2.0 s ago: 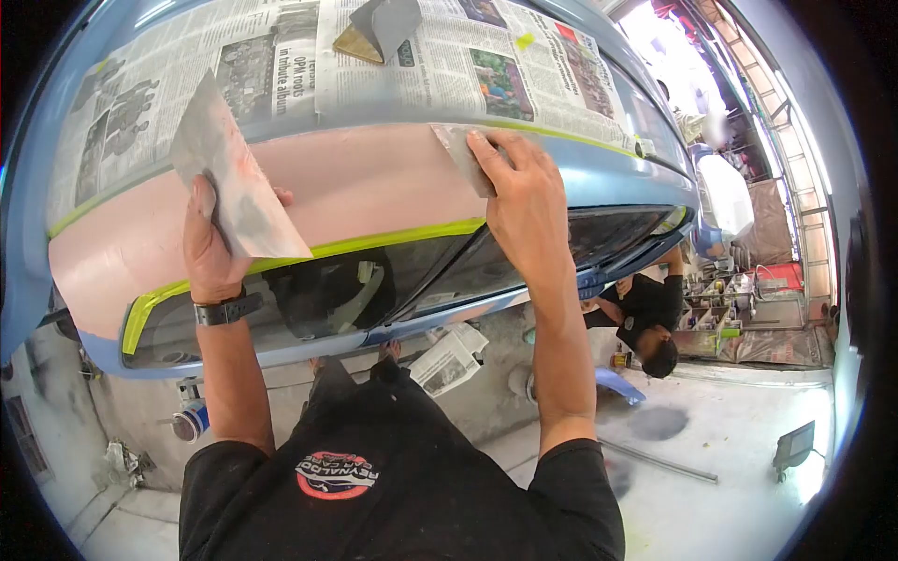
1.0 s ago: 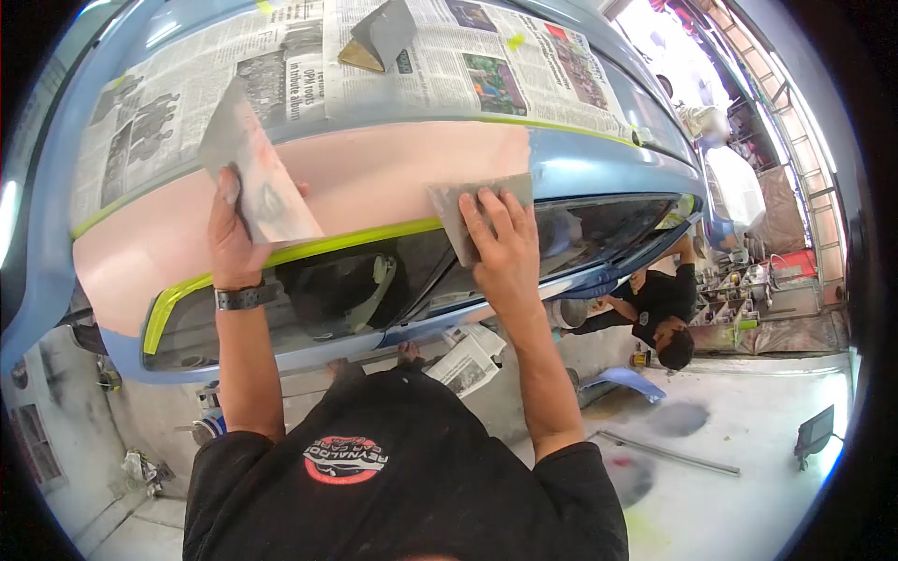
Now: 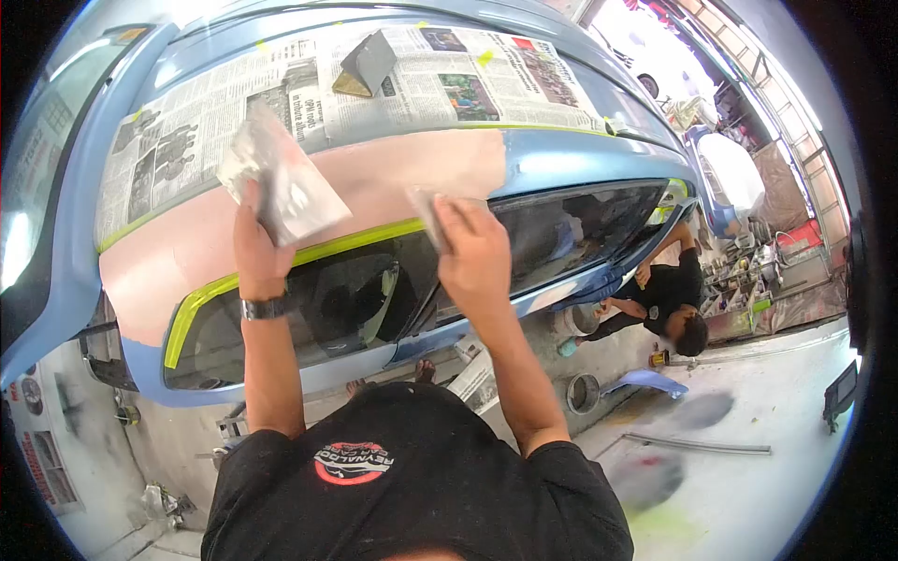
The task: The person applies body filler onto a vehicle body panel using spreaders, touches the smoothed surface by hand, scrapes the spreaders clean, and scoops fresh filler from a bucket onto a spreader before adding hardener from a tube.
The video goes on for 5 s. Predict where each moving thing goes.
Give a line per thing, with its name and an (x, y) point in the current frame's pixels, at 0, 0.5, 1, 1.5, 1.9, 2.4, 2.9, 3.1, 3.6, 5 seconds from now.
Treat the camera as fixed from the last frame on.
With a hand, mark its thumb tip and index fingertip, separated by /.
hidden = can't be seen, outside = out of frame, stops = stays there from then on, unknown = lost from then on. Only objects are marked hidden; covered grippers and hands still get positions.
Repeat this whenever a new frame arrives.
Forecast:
metal filler spreader: (282, 180) (386, 191) (291, 151) (271, 180) (273, 180) (273, 180) (275, 184) (274, 181) (274, 183) (305, 281)
metal filler spreader with pink edge: (435, 217) (497, 224) (485, 175) (481, 162) (489, 144) (490, 187) (479, 165) (490, 186) (480, 151) hidden
left hand: (252, 181)/(270, 158) (378, 197)/(393, 191) (296, 185)/(276, 152) (243, 190)/(263, 168) (244, 186)/(267, 169) (244, 188)/(269, 166) (245, 190)/(271, 171) (248, 188)/(275, 166) (250, 188)/(273, 167) (289, 292)/(293, 257)
right hand: (453, 239)/(442, 197) (509, 250)/(488, 210) (512, 197)/(487, 173) (504, 176)/(484, 149) (513, 160)/(490, 137) (495, 209)/(479, 171) (497, 181)/(481, 150) (494, 205)/(480, 172) (502, 166)/(484, 142) (366, 269)/(368, 236)

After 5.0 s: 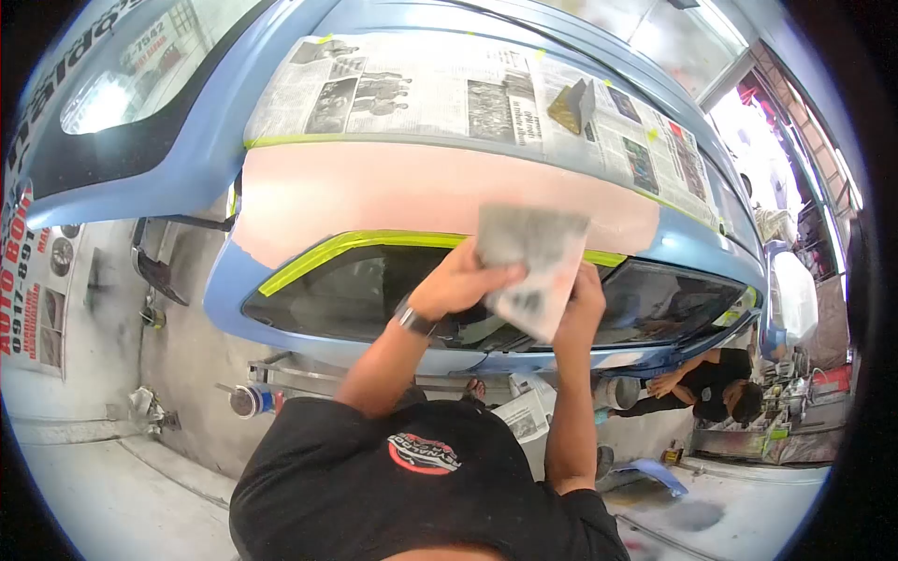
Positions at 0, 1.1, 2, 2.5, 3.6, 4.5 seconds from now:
metal filler spreader: (533, 266) (411, 503) (402, 487) (417, 492) (390, 469) (351, 440)
metal filler spreader with pink edge: hidden (401, 512) (406, 472) (420, 476) hidden hidden
left hand: (517, 270)/(524, 242) (399, 509)/(401, 507) (400, 488)/(400, 486) (411, 493)/(416, 490) (383, 476)/(380, 483) (353, 444)/(349, 445)
right hand: (555, 277)/(565, 250) (490, 274)/(458, 230) (580, 281)/(558, 242) (494, 275)/(463, 237) (553, 370)/(554, 337) (661, 291)/(675, 290)

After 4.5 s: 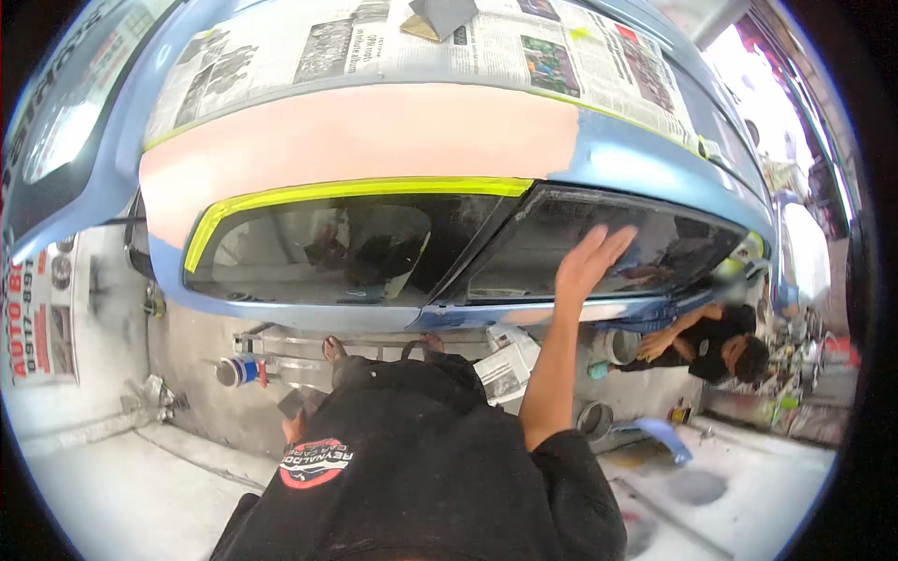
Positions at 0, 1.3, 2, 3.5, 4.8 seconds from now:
metal filler spreader: (299, 403) (203, 366) (222, 367) hidden (235, 372)
left hand: (299, 407)/(299, 407) (225, 345)/(228, 349) (234, 361)/(235, 364) (218, 346)/(219, 349) (237, 379)/(238, 382)
right hand: (601, 228)/(629, 227) (222, 220)/(253, 181) (378, 205)/(421, 165) (219, 219)/(256, 181) (365, 167)/(368, 146)

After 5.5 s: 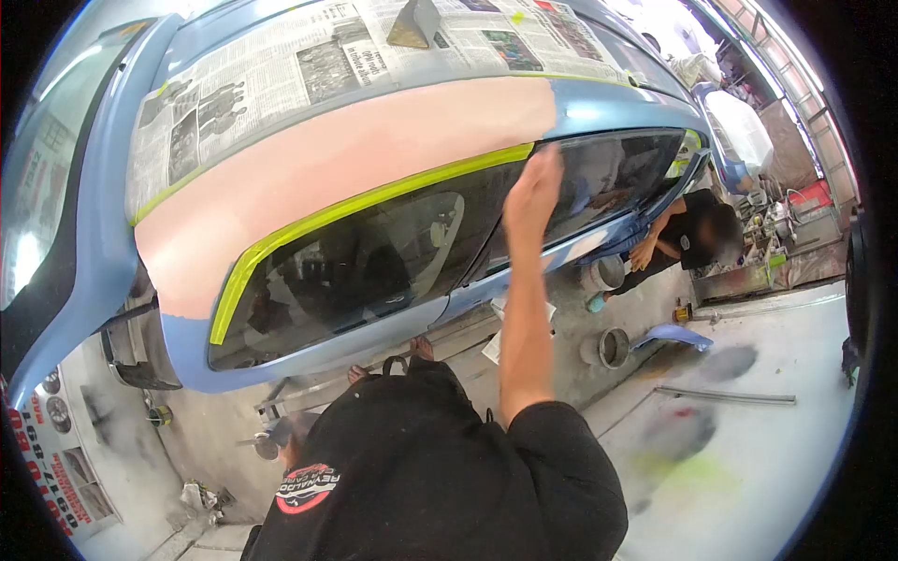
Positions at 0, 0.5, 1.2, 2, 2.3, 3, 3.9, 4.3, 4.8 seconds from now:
metal filler spreader: (288, 429) (280, 437) (268, 442) (276, 439) (279, 435) (271, 407) (310, 381) (285, 461) (312, 447)
metal filler spreader with pink edge: hidden hidden hidden hidden hidden hidden (351, 337) (365, 368) (384, 369)
left hand: (297, 434)/(296, 438) (285, 444)/(285, 447) (279, 448)/(279, 451) (296, 440)/(295, 444) (296, 433)/(294, 437) (276, 423)/(276, 422) (311, 396)/(320, 390) (286, 464)/(293, 461) (367, 504)/(370, 508)
right hand: (534, 157)/(551, 144) (445, 125)/(506, 133) (348, 221)/(358, 185) (410, 223)/(411, 197) (524, 147)/(560, 139) (437, 372)/(442, 374) (355, 355)/(349, 361) (374, 358)/(367, 351) (390, 367)/(393, 365)

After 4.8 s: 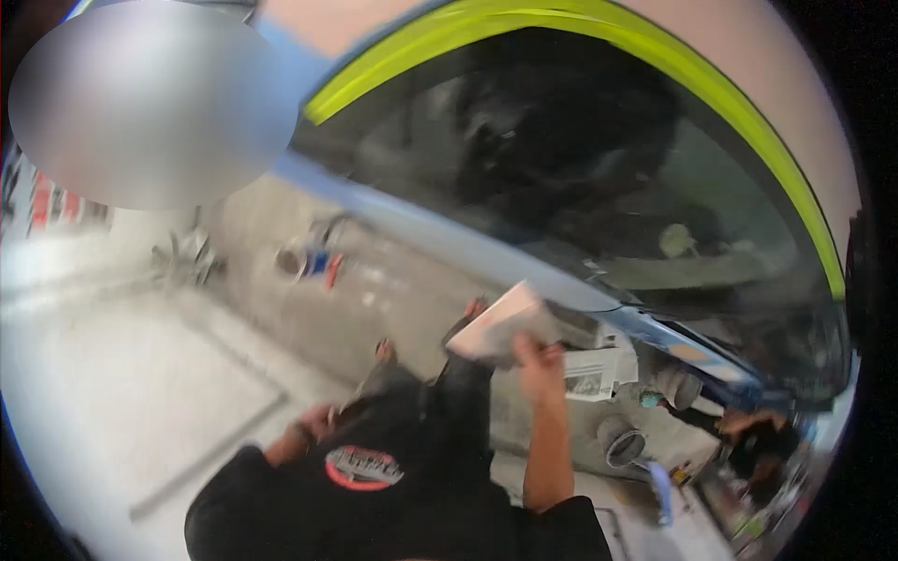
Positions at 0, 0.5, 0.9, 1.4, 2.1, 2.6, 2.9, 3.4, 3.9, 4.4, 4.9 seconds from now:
metal filler spreader: (332, 317) (351, 307) (336, 304) (328, 316) (338, 326) (325, 356) (320, 354) stops
metal filler spreader with pink edge: (505, 327) (396, 320) (336, 332) (330, 345) (338, 357) (343, 366) (344, 356) (332, 353) (333, 357) (326, 357) (327, 362)
left hand: (332, 410)/(331, 415) (353, 313)/(355, 308) (323, 306)/(333, 300) (313, 315)/(328, 323) (339, 330)/(341, 337) (323, 354)/(317, 349) (315, 350)/(318, 341) (300, 348)/(330, 335) (306, 343)/(331, 329) (301, 342)/(327, 328) (309, 345)/(336, 339)
right hand: (517, 335)/(516, 329) (394, 327)/(404, 318) (340, 343)/(341, 329) (339, 356)/(330, 344) (320, 384)/(305, 380) (350, 377)/(341, 367) (355, 370)/(351, 356) (330, 368)/(326, 358) stops

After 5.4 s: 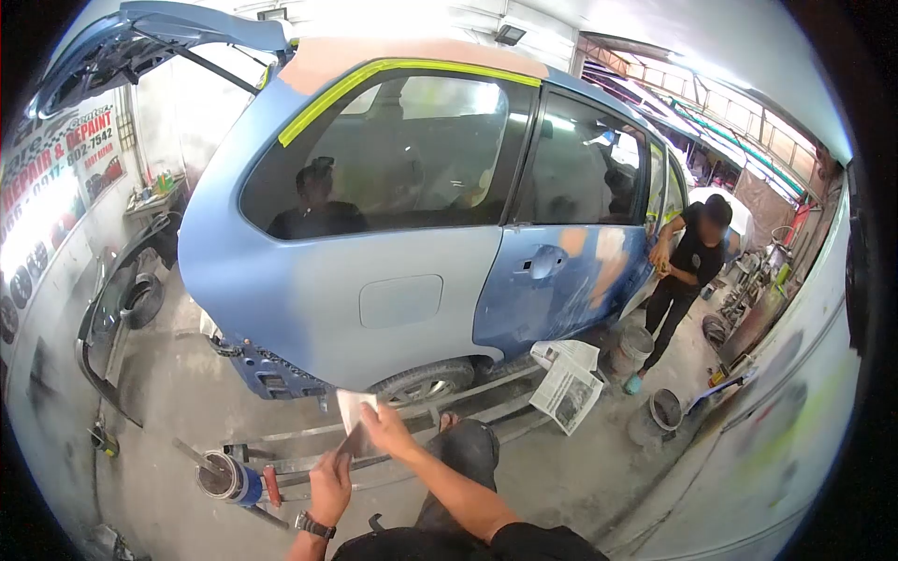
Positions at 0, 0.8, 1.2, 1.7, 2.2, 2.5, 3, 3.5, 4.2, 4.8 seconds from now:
metal filler spreader: (347, 446) (311, 449) (276, 437) (372, 445) (282, 435) (337, 473) (317, 464) (285, 460) (287, 492) (275, 491)
metal filler spreader with pink edge: (358, 412) (363, 437) (363, 431) (358, 428) (365, 495) (358, 437) (368, 438) (346, 493) (315, 483) (335, 468)
left hand: (345, 459)/(344, 452) (319, 461)/(316, 457) (278, 444)/(280, 446) (355, 475)/(355, 456) (289, 442)/(287, 444) (333, 486)/(335, 469) (324, 481)/(320, 463) (286, 463)/(287, 461) (271, 483)/(274, 483) (268, 485)/(265, 480)
right hand: (363, 405)/(367, 414) (361, 429)/(367, 440) (365, 415)/(366, 417) (361, 416)/(334, 425) (344, 472)/(342, 477) (355, 422)/(365, 415) (379, 422)/(382, 421) (341, 471)/(358, 472) (318, 483)/(314, 477) (334, 450)/(334, 448)

